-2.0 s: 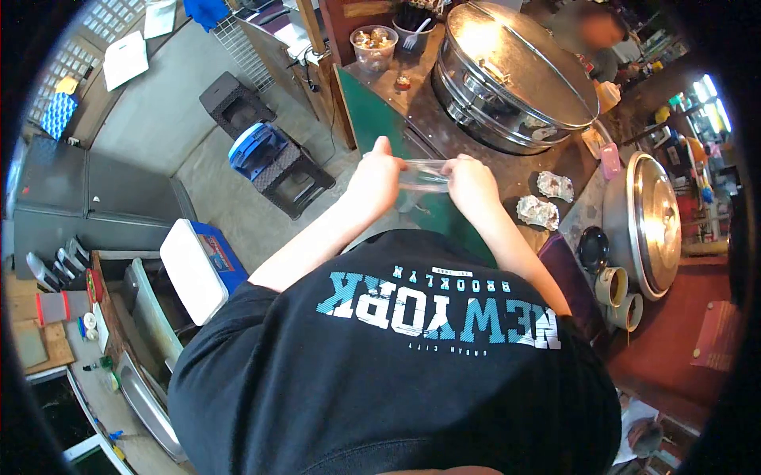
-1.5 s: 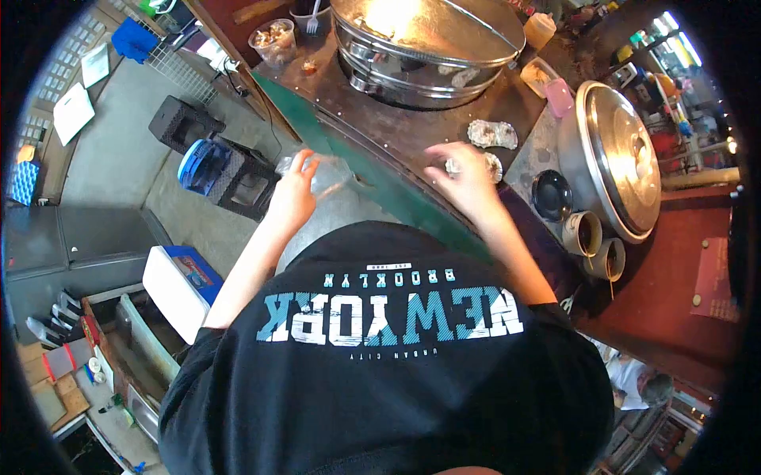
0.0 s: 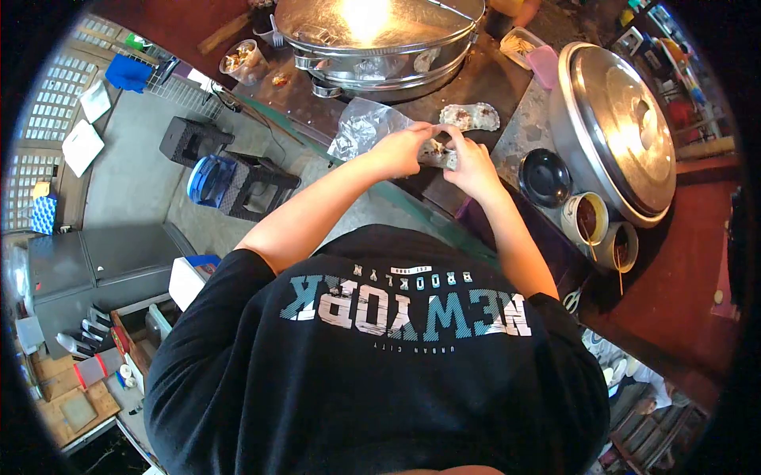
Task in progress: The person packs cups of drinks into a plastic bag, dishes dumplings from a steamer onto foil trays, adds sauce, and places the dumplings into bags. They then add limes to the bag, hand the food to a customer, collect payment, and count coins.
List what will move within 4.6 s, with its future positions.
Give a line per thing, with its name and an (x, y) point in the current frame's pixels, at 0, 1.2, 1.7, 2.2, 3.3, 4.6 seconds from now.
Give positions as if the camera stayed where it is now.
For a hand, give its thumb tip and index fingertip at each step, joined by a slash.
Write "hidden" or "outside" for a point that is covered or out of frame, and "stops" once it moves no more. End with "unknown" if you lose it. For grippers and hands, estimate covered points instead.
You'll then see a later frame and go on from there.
clear plastic bag: (366, 128) (375, 134) (378, 135) (347, 140) stops
foil tray of dumplings: (436, 154) (388, 137) (375, 136) (359, 137) stops
round translucent tub of plastic bags: hidden hidden hidden hidden outside (506, 110)
left hand: (412, 161)/(434, 130) (423, 169)/(439, 137) (422, 169)/(440, 142) (398, 174)/(414, 148) (218, 72)/(237, 38) (539, 54)/(544, 50)
right hand: (449, 171)/(443, 128) (433, 162)/(429, 150) (431, 147)/(421, 143) unknown

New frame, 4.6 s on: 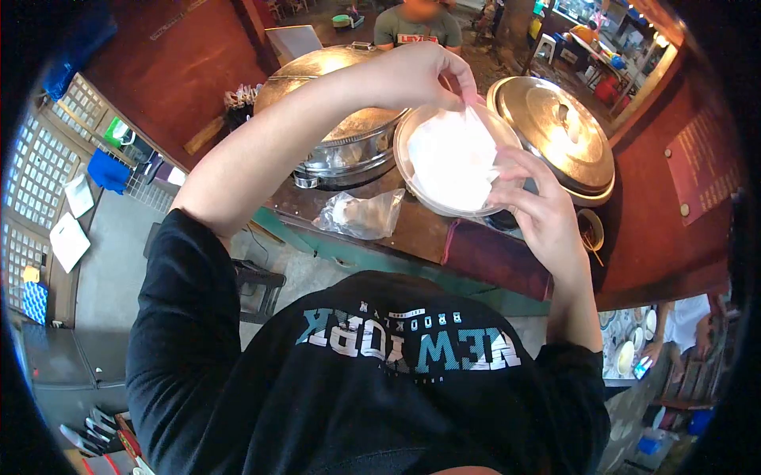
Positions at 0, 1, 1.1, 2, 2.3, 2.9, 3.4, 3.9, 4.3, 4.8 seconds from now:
clear plastic bag: (458, 142) (264, 81) (279, 167) (346, 255) (387, 241) (389, 236) (334, 218) (348, 190) (325, 190) (297, 229)
round translucent tub of plastic bags: (455, 158) (594, 0) hidden hidden hidden hidden hidden hidden hidden hidden
left hand: (466, 114)/(468, 109) outside (290, 78)/(291, 60) (369, 212)/(367, 191) (350, 255)/(346, 250) (378, 220)/(382, 221) (330, 260)/(337, 243) (334, 228)/(349, 210) (313, 221)/(322, 194) (293, 261)/(295, 233)
right hand: (509, 206)/(499, 195) (654, 43)/(643, 26) unknown

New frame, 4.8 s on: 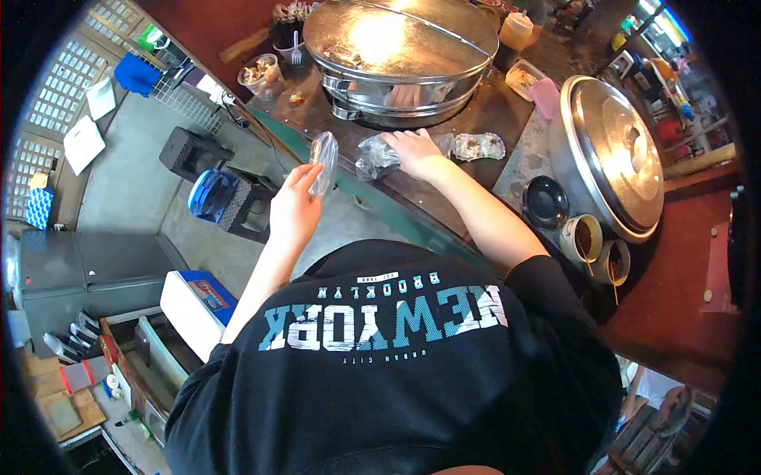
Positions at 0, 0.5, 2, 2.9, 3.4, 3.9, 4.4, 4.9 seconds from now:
foil tray of dumplings: (478, 147) (471, 148) (481, 207) (458, 200) (443, 196) (405, 186) stops
clear plastic bag: (323, 163) (359, 173) (424, 182) (431, 176) (452, 196) (439, 193) stops
blue plastic carrier bag: hidden hidden hidden hidden hidden hidden (259, 162) (289, 154)
left hand: (310, 197)/(320, 167) (332, 188)/(345, 175) (461, 212)/(482, 184) (488, 222)/(498, 202) unknown
right hand: (401, 158)/(386, 139) (486, 163)/(473, 135) (479, 222)/(485, 192) (493, 197)/(495, 187) (500, 198)/(502, 186) (363, 170)/(363, 165) (275, 162)/(280, 149) (314, 143)/(314, 137)

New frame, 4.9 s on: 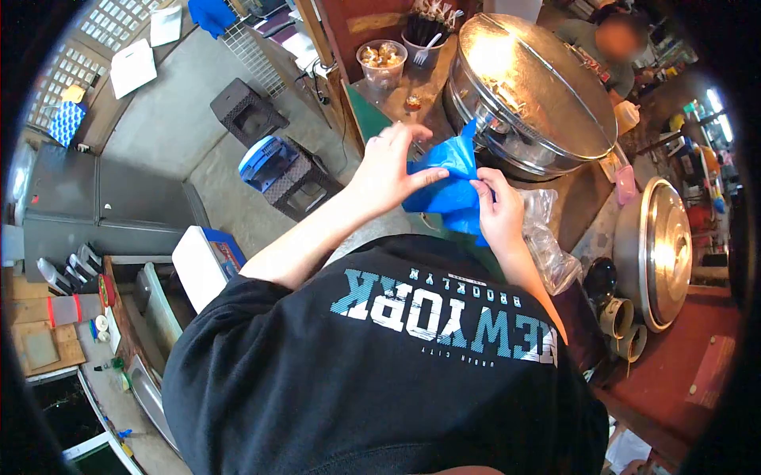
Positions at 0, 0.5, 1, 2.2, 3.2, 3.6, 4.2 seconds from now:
foil tray of dumplings: (549, 258) (549, 258) (549, 258) (532, 242) (643, 216) (584, 252) (562, 263)
clear plastic bag: (552, 260) (552, 260) (552, 260) (533, 243) (643, 216) (583, 251) (560, 261)
blue plastic carrier bag: (449, 184) (438, 194) (375, 191) (391, 201) (583, 261) (583, 284) (565, 273)
left hand: (444, 177)/(432, 144) (445, 192)/(431, 188) (363, 150)/(357, 141) (355, 196)/(360, 189) (575, 261)/(593, 214) (548, 268)/(569, 237) (534, 275)/(544, 233)
right hand: (474, 181)/(475, 175) (468, 178)/(476, 187) (428, 206)/(437, 180) (528, 262)/(538, 236) (637, 244)/(651, 210) (581, 271)/(592, 242) (544, 256)/(555, 245)

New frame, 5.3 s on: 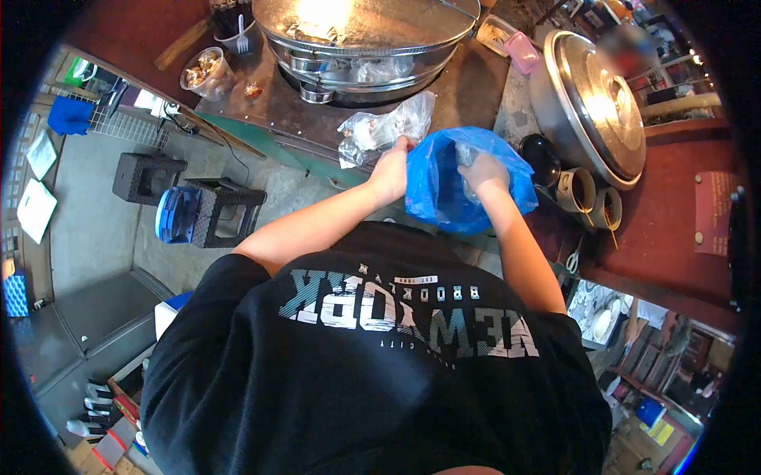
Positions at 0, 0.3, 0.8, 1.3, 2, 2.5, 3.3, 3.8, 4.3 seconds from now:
clear plastic bag: (385, 128) (385, 128) (370, 130) (355, 140) (329, 121) (447, 166) (468, 160) (464, 168) (464, 168)
foil tray of dumplings: (382, 129) (382, 129) (370, 131) (355, 140) (330, 118) (451, 166) (468, 160) (464, 169) (464, 169)
foil tray of dumplings: (474, 166) (473, 158) hidden hidden (457, 176) hidden hidden hidden hidden
clear plastic bag: (473, 164) (472, 156) hidden hidden (457, 176) hidden hidden hidden hidden
blue plastic carrier bag: (466, 180) (452, 178) (452, 178) (452, 178) (452, 178) (466, 169) (474, 159) (465, 166) (465, 166)
left hand: (426, 164)/(415, 149) (407, 156)/(396, 145) (360, 200)/(366, 196) (357, 215)/(367, 210) (397, 224)/(415, 198) (414, 176)/(411, 147) (427, 186)/(436, 156) (199, 107)/(200, 106) (250, 95)/(251, 88)
right hand: (459, 169)/(474, 167) (459, 163)/(474, 160) (388, 142)/(371, 117) (377, 149)/(352, 124) (359, 131)/(339, 97) (459, 184)/(468, 159) (455, 147)/(461, 142) (431, 158)/(436, 155) (321, 195)/(328, 186)

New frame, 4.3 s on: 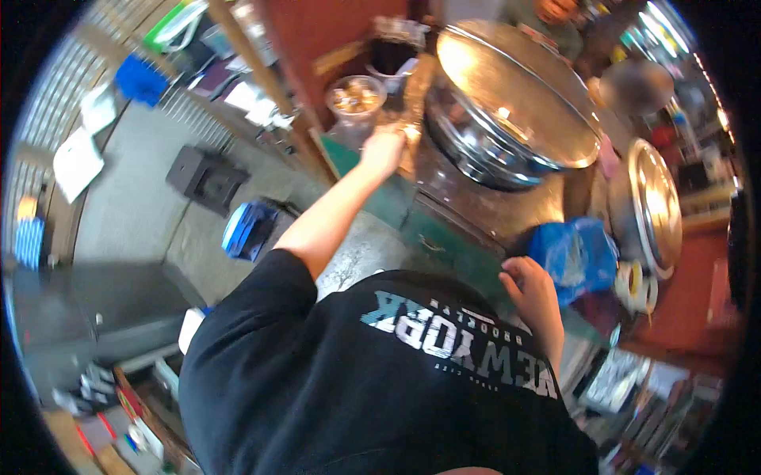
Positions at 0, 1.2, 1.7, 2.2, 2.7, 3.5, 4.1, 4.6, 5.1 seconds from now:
blue plastic carrier bag: (573, 258) (573, 258) (573, 258) (573, 258) (573, 258) (573, 258) (583, 261) (586, 276) (543, 303)
small brown sauce packet: (408, 133) hidden (569, 232) (569, 232) (569, 232) (569, 232) hidden hidden hidden
wrapped black plastic cutlery: hidden hidden hidden hidden (382, 25) (611, 292) (599, 227) hidden hidden
left hand: (401, 145)/(402, 138) (572, 248)/(569, 242) (461, 99)/(458, 94) (391, 49)/(387, 36) (383, 32)/(382, 31) (622, 281)/(644, 273) (566, 246)/(569, 222) (588, 245)/(583, 238) (418, 349)/(420, 329)
right hand: (506, 277)/(511, 270) (622, 281)/(622, 278) (642, 275)/(642, 270) (601, 280)/(602, 275) (598, 280)/(600, 274) (590, 300)/(596, 271) (590, 243)/(589, 238) (555, 209)/(551, 201) (553, 307)/(546, 287)

